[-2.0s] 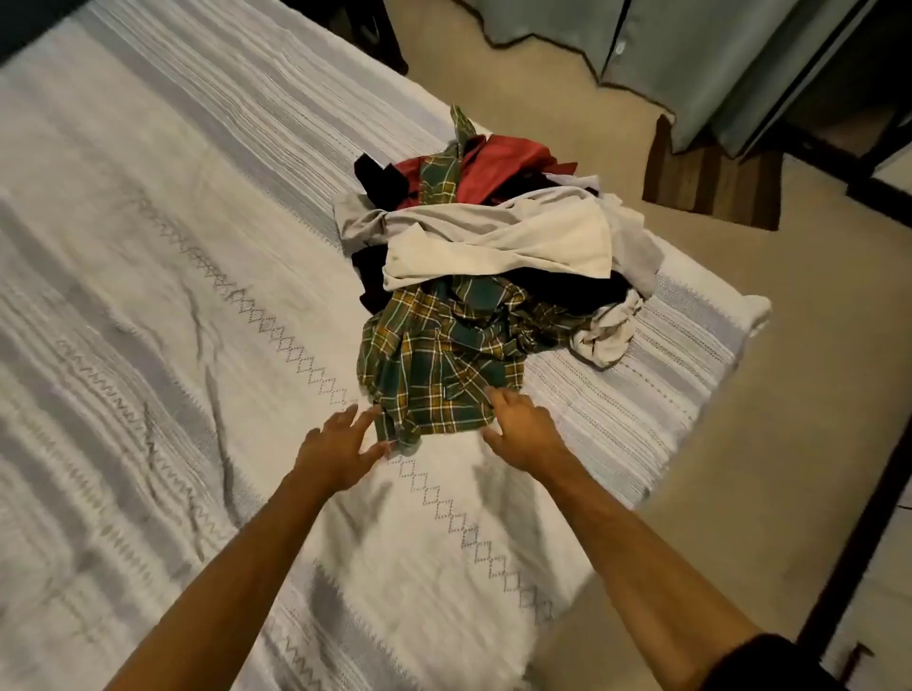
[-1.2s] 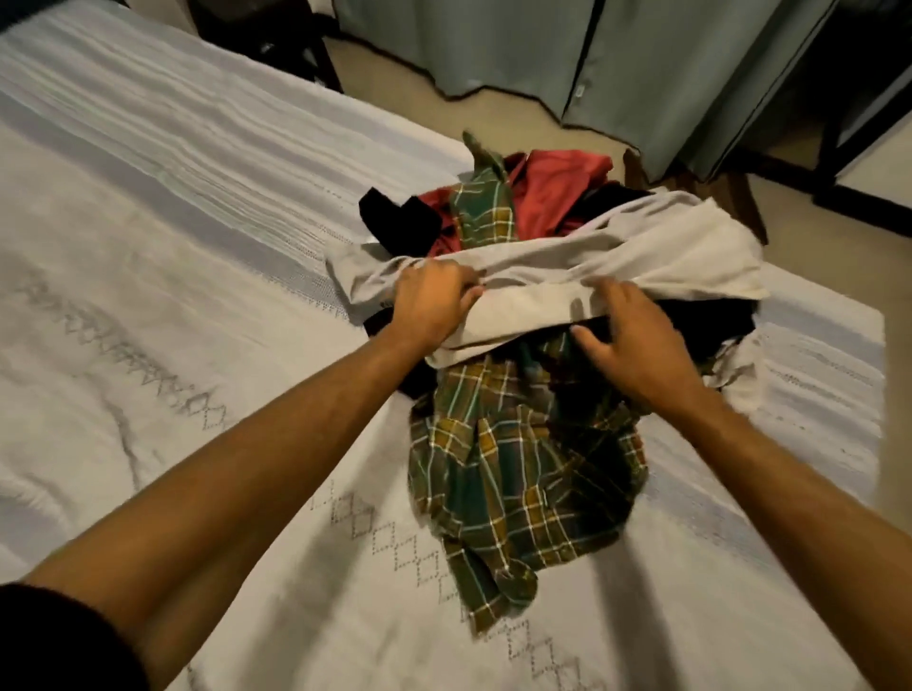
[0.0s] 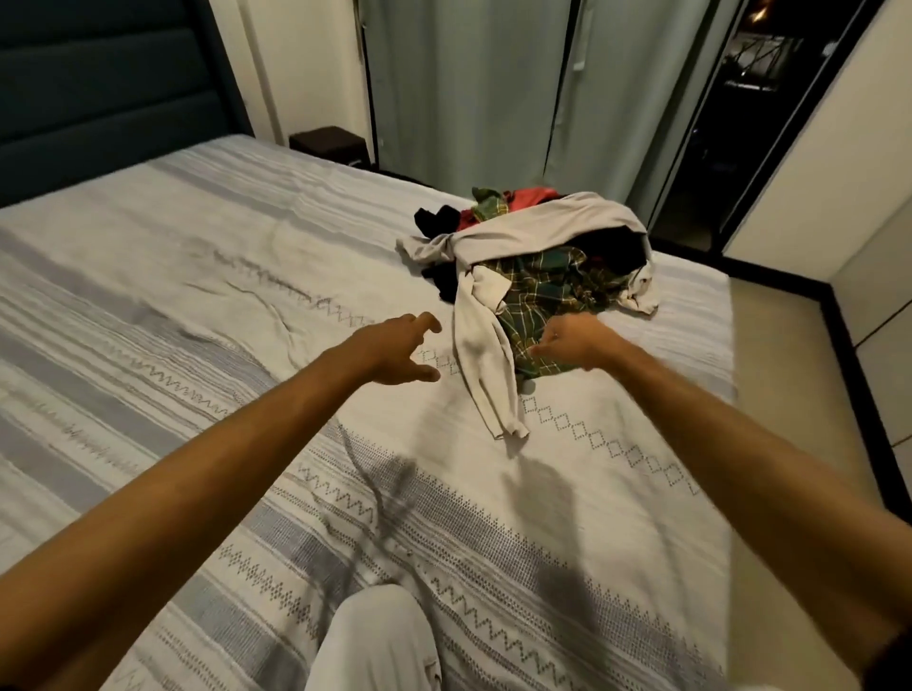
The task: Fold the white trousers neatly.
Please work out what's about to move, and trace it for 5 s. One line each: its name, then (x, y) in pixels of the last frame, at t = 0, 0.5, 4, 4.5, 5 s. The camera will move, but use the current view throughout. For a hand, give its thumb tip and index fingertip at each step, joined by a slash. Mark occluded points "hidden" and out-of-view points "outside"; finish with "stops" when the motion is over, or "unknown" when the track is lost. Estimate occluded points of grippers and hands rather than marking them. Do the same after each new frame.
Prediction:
white trousers: (484, 349) (478, 328) outside outside hidden
left hand: (439, 375)/(436, 327) (448, 343)/(426, 360) outside outside outside
right hand: (530, 351)/(558, 360) (446, 420)/(456, 433) outside outside unknown

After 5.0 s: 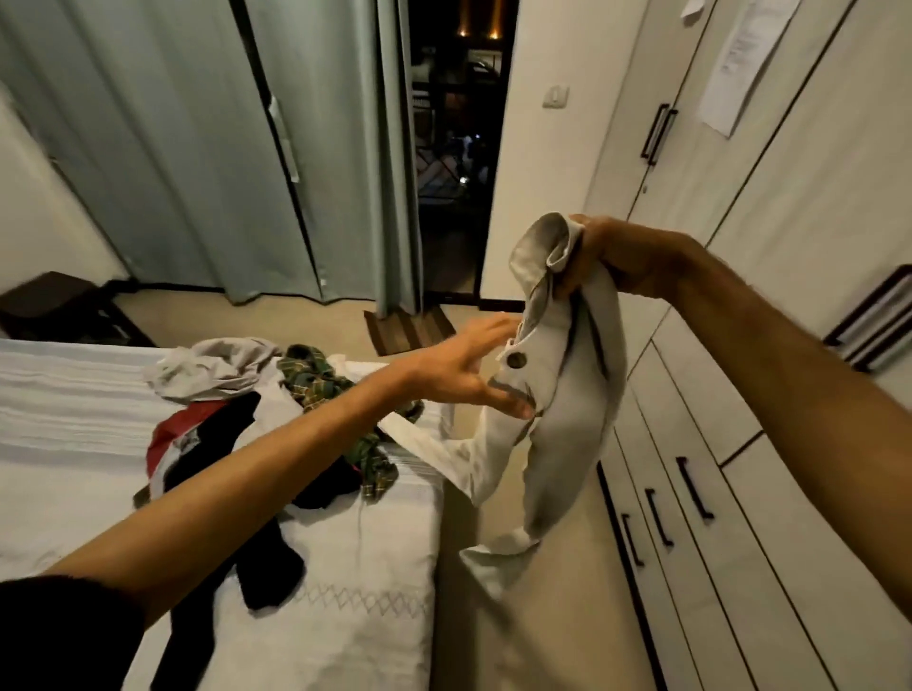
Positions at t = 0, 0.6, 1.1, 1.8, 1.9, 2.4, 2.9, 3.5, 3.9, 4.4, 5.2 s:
white trousers: (559, 392) (608, 403) (557, 381) (605, 400) (632, 391) (640, 417) (619, 486) (589, 457) (615, 459) (613, 475) (589, 501)
left hand: (530, 408)/(546, 341) (486, 354)/(495, 328) (510, 258)/(508, 236) (512, 299)/(486, 286) (529, 281)/(476, 272) (612, 364)/(581, 373) (680, 428)/(658, 397) (594, 391)/(582, 364) (563, 368)/(555, 350) (603, 379)/(610, 340) (603, 408)/(609, 396)
right hand: (562, 290)/(537, 269) (722, 320)/(717, 269) (697, 373)/(685, 345) (759, 371)/(766, 384) (803, 348)/(795, 367) (719, 410)/(729, 420) (657, 388)/(650, 399) (671, 451)/(655, 413) (696, 395)/(706, 378) (630, 392)/(617, 359) (614, 396)/(609, 415)

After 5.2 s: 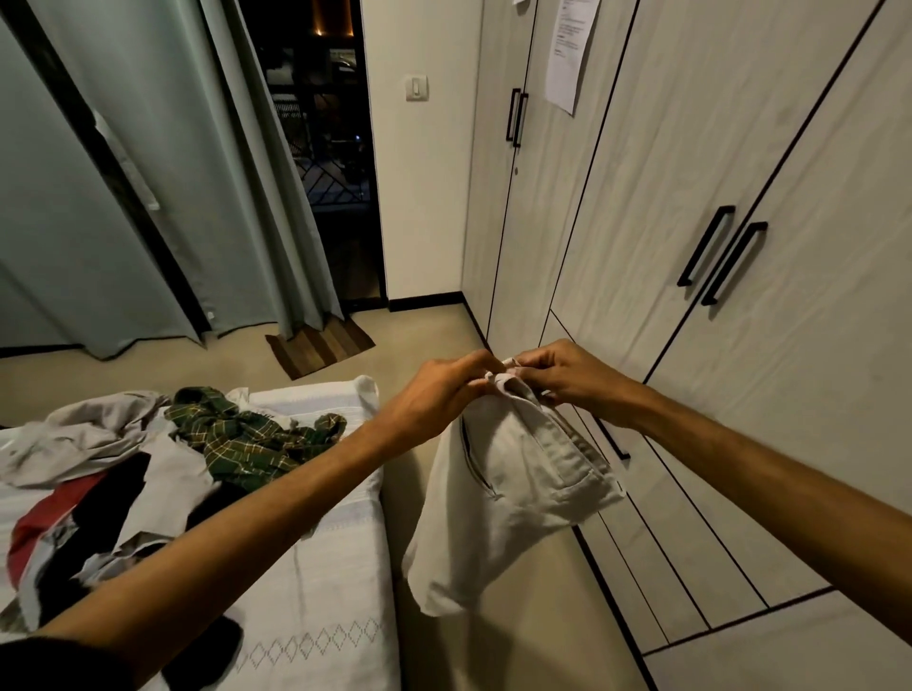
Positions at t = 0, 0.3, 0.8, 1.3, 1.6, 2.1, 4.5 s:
white trousers: (499, 477) (502, 466) (515, 412) (522, 394) (530, 389) (529, 372) hidden
left hand: (495, 383)/(499, 370) (488, 375)/(475, 372) (507, 321)/(489, 319) (457, 470)/(500, 504) (501, 481)/(544, 510) (472, 441)/(507, 449) unknown
right hand: (502, 369)/(502, 388) (522, 358)/(517, 365) (528, 331)/(545, 341) (528, 276)/(537, 304) (543, 268)/(543, 292) (551, 251)/(555, 276) unknown

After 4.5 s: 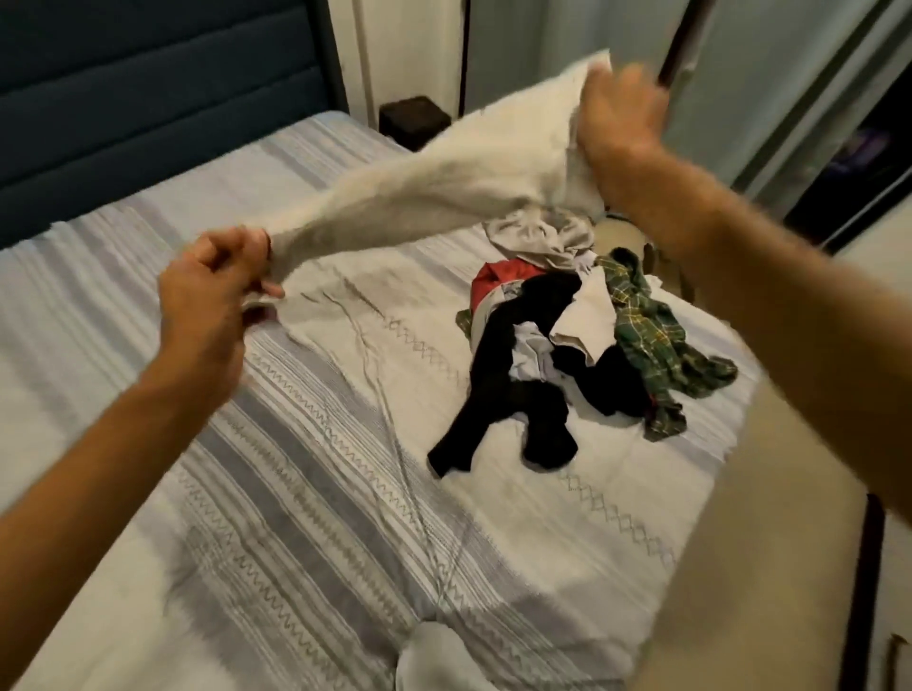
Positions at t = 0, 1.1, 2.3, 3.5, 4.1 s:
white trousers: hidden (487, 540) (346, 465) (344, 464) (473, 539)

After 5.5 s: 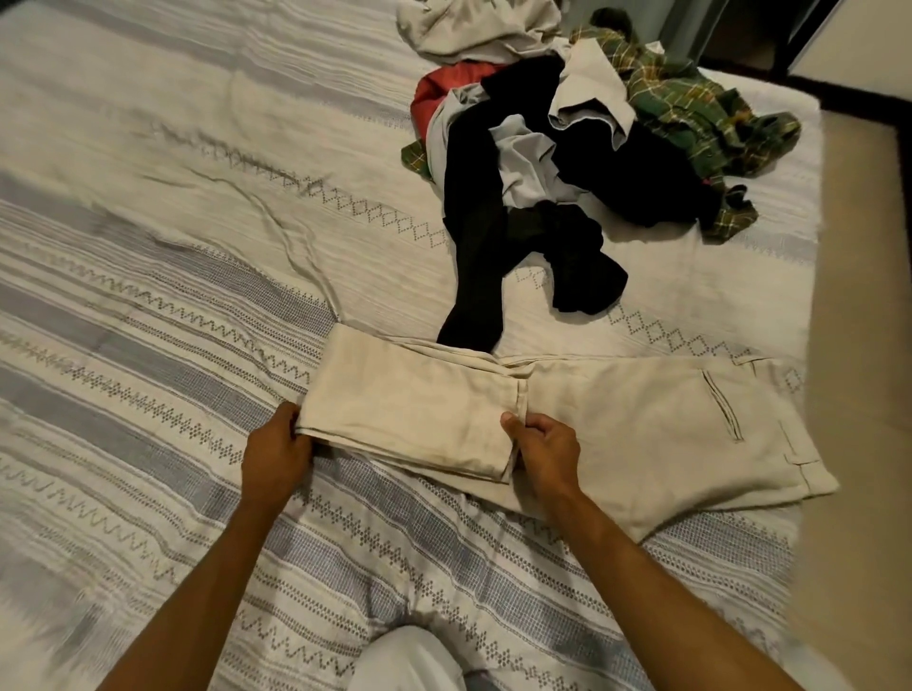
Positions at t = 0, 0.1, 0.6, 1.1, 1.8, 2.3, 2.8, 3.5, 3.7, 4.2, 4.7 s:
white trousers: (563, 427) (563, 427) (564, 426) (569, 424) (593, 417) (706, 440) (742, 423) (693, 398) (745, 286) (601, 387) (611, 384)
left hand: (303, 427)/(304, 427) (306, 429)/(308, 424) (314, 376)/(321, 406) (342, 383)/(335, 396) (451, 303)/(428, 315) (793, 348)/(759, 355) (800, 395)/(765, 402) (619, 373)/(597, 368) (617, 289)/(616, 282) (502, 423)/(507, 413) (587, 351)/(554, 328)
right hand: (501, 419)/(506, 437) (505, 420)/(509, 437) (512, 394)/(516, 401) (533, 399)/(532, 409) (537, 426)/(527, 400) (550, 518)/(545, 493) (611, 520)/(591, 533) (802, 398)/(779, 365) (876, 305)/(887, 270) (761, 438)/(755, 445) (602, 411)/(603, 414)

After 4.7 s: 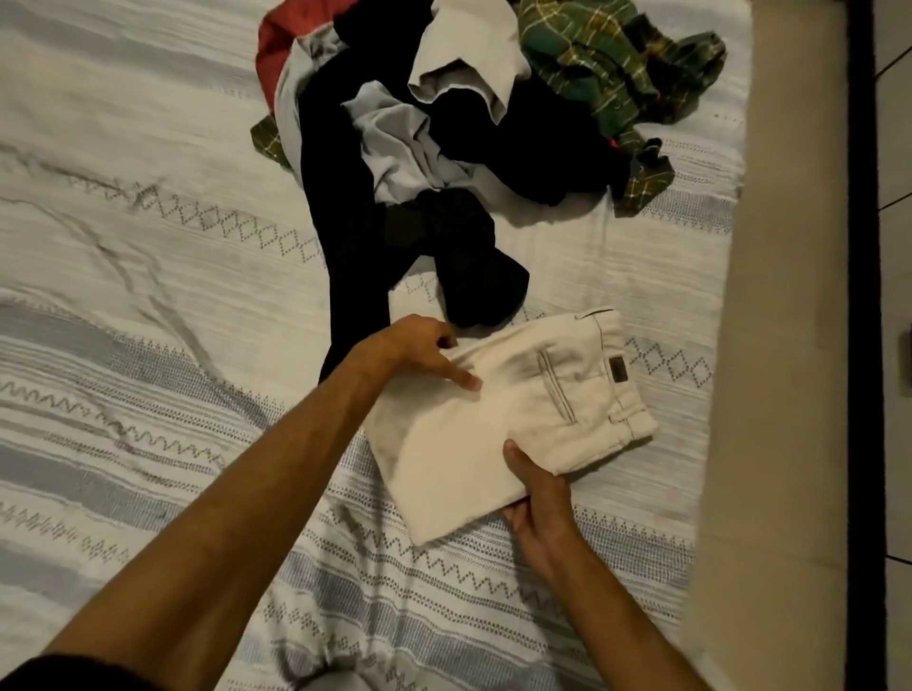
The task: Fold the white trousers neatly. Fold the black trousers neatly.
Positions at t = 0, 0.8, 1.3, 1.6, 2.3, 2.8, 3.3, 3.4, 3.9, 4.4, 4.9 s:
white trousers: (506, 420) outside outside outside outside outside outside outside outside hidden hidden
black trousers: (346, 199) (346, 199) (346, 199) (346, 199) (261, 77) outside hidden hidden hidden hidden hidden
left hand: (480, 382)/(452, 345) outside outside (81, 533)/(61, 555) (144, 119)/(329, 200) unknown
right hand: (498, 450)/(507, 440) outside (159, 401)/(167, 408) (332, 357)/(361, 311) outside/(182, 686) unknown

